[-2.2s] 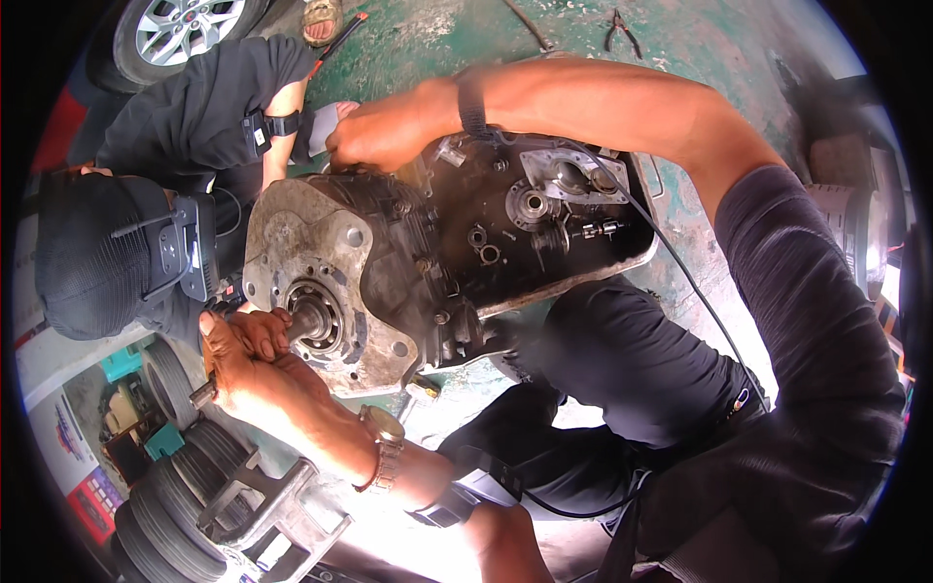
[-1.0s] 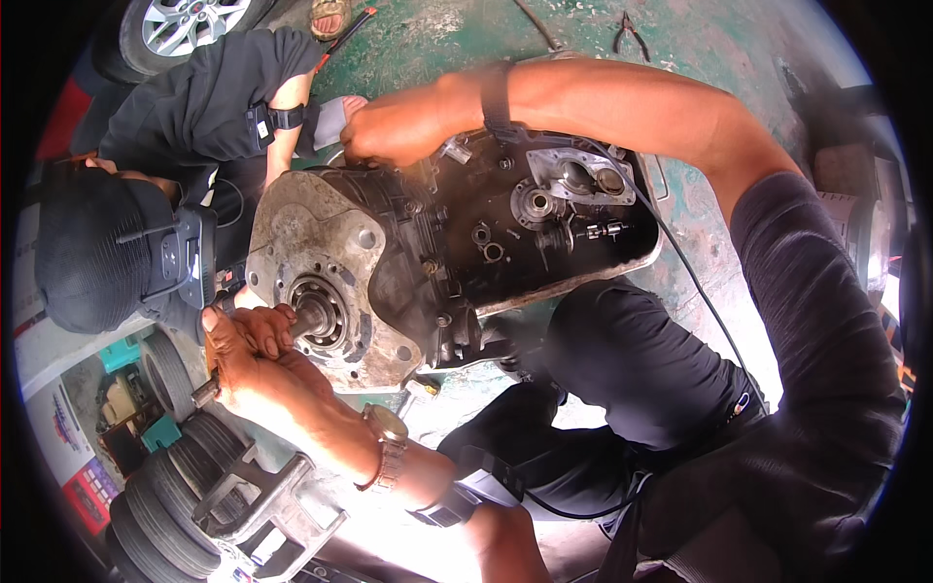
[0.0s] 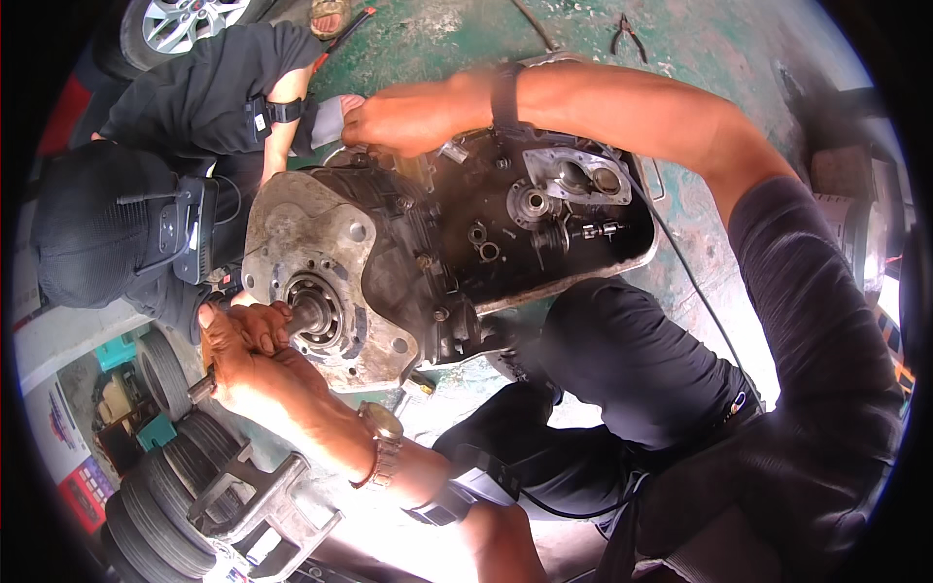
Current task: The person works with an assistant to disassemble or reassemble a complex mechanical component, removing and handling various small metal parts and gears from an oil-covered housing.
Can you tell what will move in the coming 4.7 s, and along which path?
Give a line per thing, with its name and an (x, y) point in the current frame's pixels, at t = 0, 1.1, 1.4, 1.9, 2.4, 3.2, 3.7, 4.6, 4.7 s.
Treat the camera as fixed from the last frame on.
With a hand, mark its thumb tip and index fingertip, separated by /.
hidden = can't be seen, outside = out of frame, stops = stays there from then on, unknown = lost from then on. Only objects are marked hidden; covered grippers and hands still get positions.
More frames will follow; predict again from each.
metal gearbox housing with splined shaft: (347, 280) (345, 325) (363, 309) (389, 278) (386, 276) (380, 277) (369, 291) (304, 372) (303, 372)
left hand: (203, 308)/(238, 333) (265, 221)/(277, 218) (267, 210)/(281, 203) (283, 162)/(291, 168) (293, 151)/(311, 153) (281, 167)/(292, 173) (259, 189)/(273, 190) (220, 309)/(256, 310) (220, 311)/(256, 312)
right hand: (382, 152)/(365, 149) (413, 147)/(378, 150) (435, 153)/(397, 154) (464, 179)/(422, 175) (476, 177)/(433, 171) (466, 165)/(422, 161) (455, 150)/(411, 147) (394, 138)/(383, 141) (392, 141)/(382, 144)

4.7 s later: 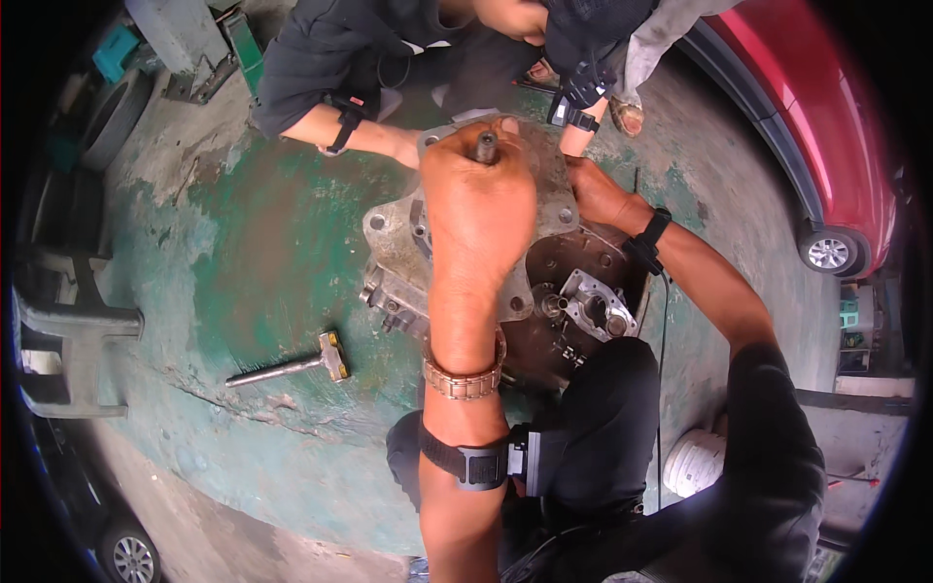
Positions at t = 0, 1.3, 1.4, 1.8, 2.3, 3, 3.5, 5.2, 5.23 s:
metal gearbox housing with splined shaft: (464, 233) (526, 224) (527, 225) (531, 227) (534, 228) (529, 224) (538, 224) (521, 221) (523, 219)
left hand: (513, 121)/(513, 158) (479, 115)/(481, 160) (480, 114)/(483, 159) (492, 111)/(493, 152) (488, 106)/(482, 150) (477, 105)/(473, 155) (490, 107)/(486, 160) (489, 127)/(490, 167) (490, 127)/(492, 172)
right hand: (561, 184)/(555, 178) (553, 196)/(557, 191) (556, 199)/(558, 193) (561, 202)/(561, 192) (560, 202)/(558, 194) (558, 202)/(549, 187) (553, 203)/(550, 191) (550, 249)/(553, 232) (551, 248)/(553, 233)

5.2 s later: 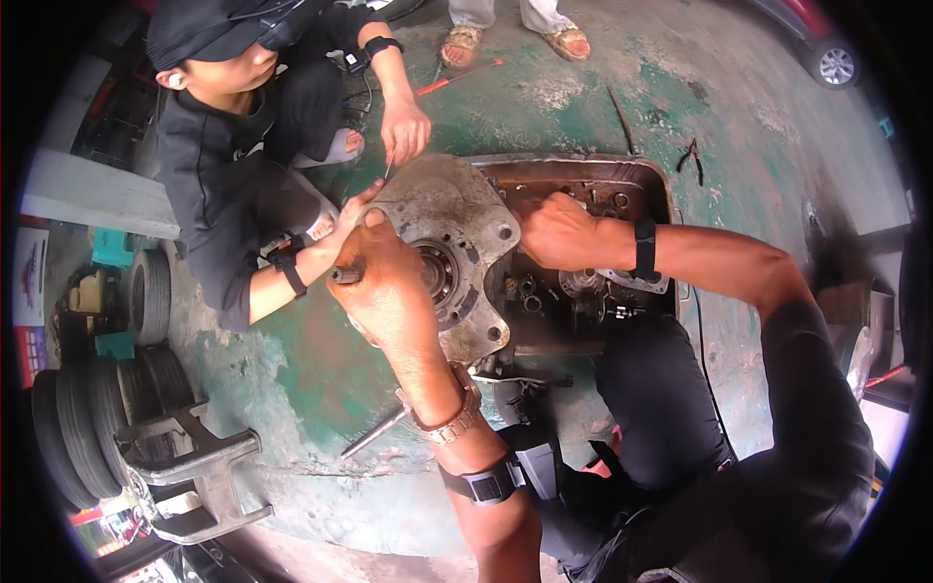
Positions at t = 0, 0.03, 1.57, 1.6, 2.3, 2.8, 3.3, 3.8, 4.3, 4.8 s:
metal gearbox housing with splined shaft: (445, 265) (443, 265) (414, 302) (411, 302) (434, 300) (452, 273) (455, 268) (451, 271) (453, 268) (446, 264)
left hand: (368, 211)/(392, 239) (368, 212)/(394, 244) (415, 190)/(432, 229) (421, 186)/(437, 224) (446, 169)/(460, 193) (380, 193)/(399, 238) (377, 195)/(402, 228) (369, 199)/(394, 234) (367, 199)/(388, 247) (375, 203)/(385, 243)
right hand: (532, 240)/(528, 221) (531, 239)/(528, 223) (555, 231)/(564, 230) (555, 229)/(565, 229) (557, 226)/(569, 223) (534, 235)/(532, 226) (525, 233)/(530, 223) (522, 237)/(529, 227) (522, 245)/(531, 230) (529, 292)/(519, 276)

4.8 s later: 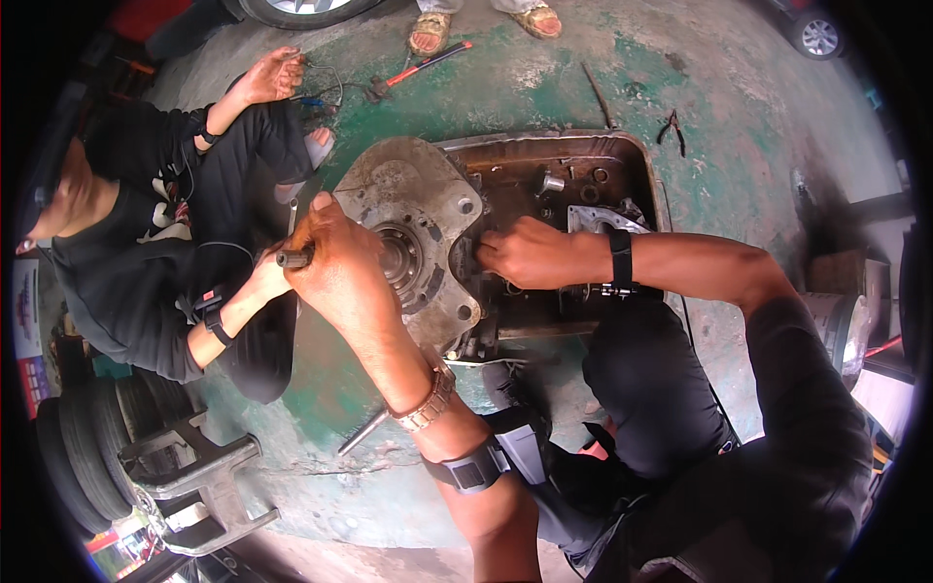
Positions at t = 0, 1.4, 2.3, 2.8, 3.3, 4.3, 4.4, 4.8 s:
metal gearbox housing with splined shaft: (408, 251) (416, 233) (421, 235) (426, 229) (433, 229) (421, 239) (402, 267) (384, 301)
left hand: (331, 195)/(345, 235) (312, 171)/(341, 192) (305, 174)/(331, 199) (302, 181)/(325, 215) (292, 196)/(319, 237) (332, 175)/(358, 200) (338, 170)/(366, 190) (337, 169)/(355, 169)
right hand: (505, 272)/(493, 256) (489, 311)/(490, 297) (494, 316)/(487, 303) (487, 317)/(490, 295) (474, 163)/(462, 158) (519, 180)/(515, 177) (545, 221)/(538, 214) (519, 319)/(513, 309)

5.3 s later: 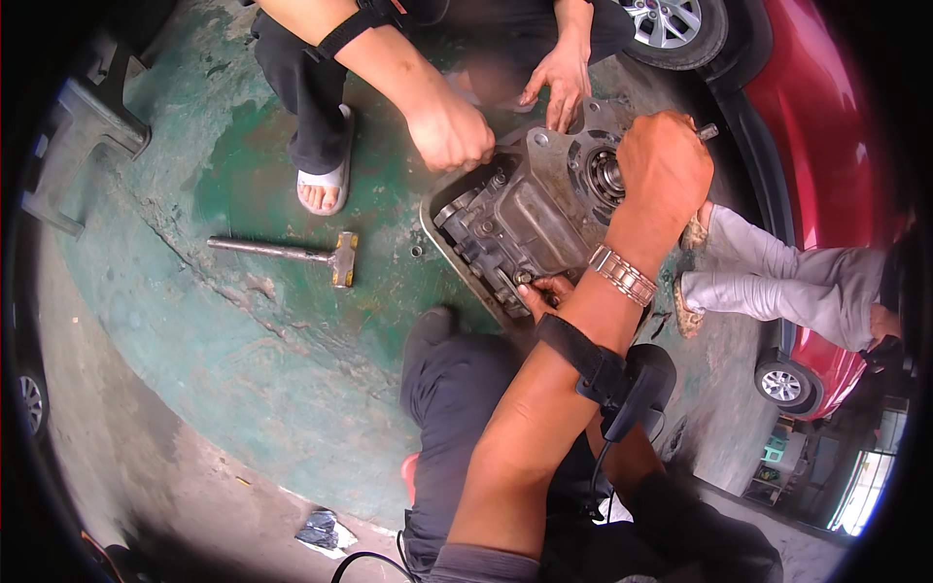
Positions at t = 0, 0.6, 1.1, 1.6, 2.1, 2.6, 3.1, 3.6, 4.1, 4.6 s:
metal gearbox housing with splined shaft: (561, 201) (566, 208) (566, 213) (589, 209) (587, 212) (591, 217) (589, 213) (592, 209) (585, 208) (578, 206)
left hand: (687, 140)/(681, 145) (688, 159)/(685, 162) (692, 170)/(691, 173) (696, 187)/(688, 188) (694, 183)/(677, 173) (547, 207)/(538, 216) (488, 282)/(474, 272) (478, 267)/(474, 260) (476, 276)/(476, 268) (451, 220)/(437, 228)
right hand: (512, 317)/(516, 309) (513, 306)/(518, 300) (511, 301)/(518, 297) (641, 259)/(653, 248) (644, 187)/(638, 175) (614, 171)/(617, 167) (609, 168)/(611, 170) (600, 171)/(602, 166) (588, 170)/(589, 161) (585, 173)/(585, 166)

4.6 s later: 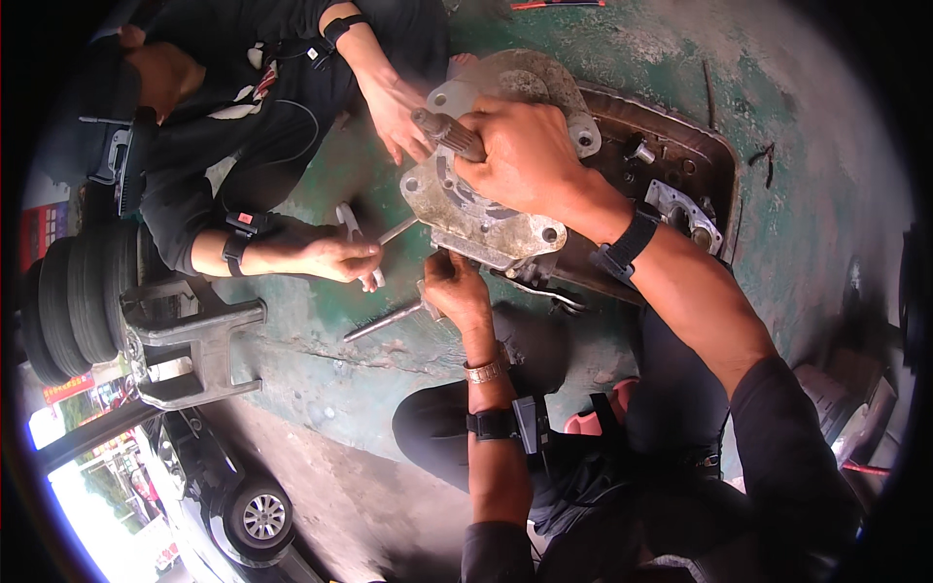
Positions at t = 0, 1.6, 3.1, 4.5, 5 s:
metal gearbox housing with splined shaft: (493, 182) (528, 163) (524, 184) (515, 177) (511, 180)
left hand: (452, 243)/(452, 252) (470, 243)/(464, 230) (499, 237)/(484, 227) (539, 263)/(519, 253) (533, 266)/(521, 254)
right hand: (465, 153)/(468, 140) (506, 120)/(511, 111) (537, 106)/(551, 109) (516, 117)/(523, 112) (509, 114)/(517, 109)

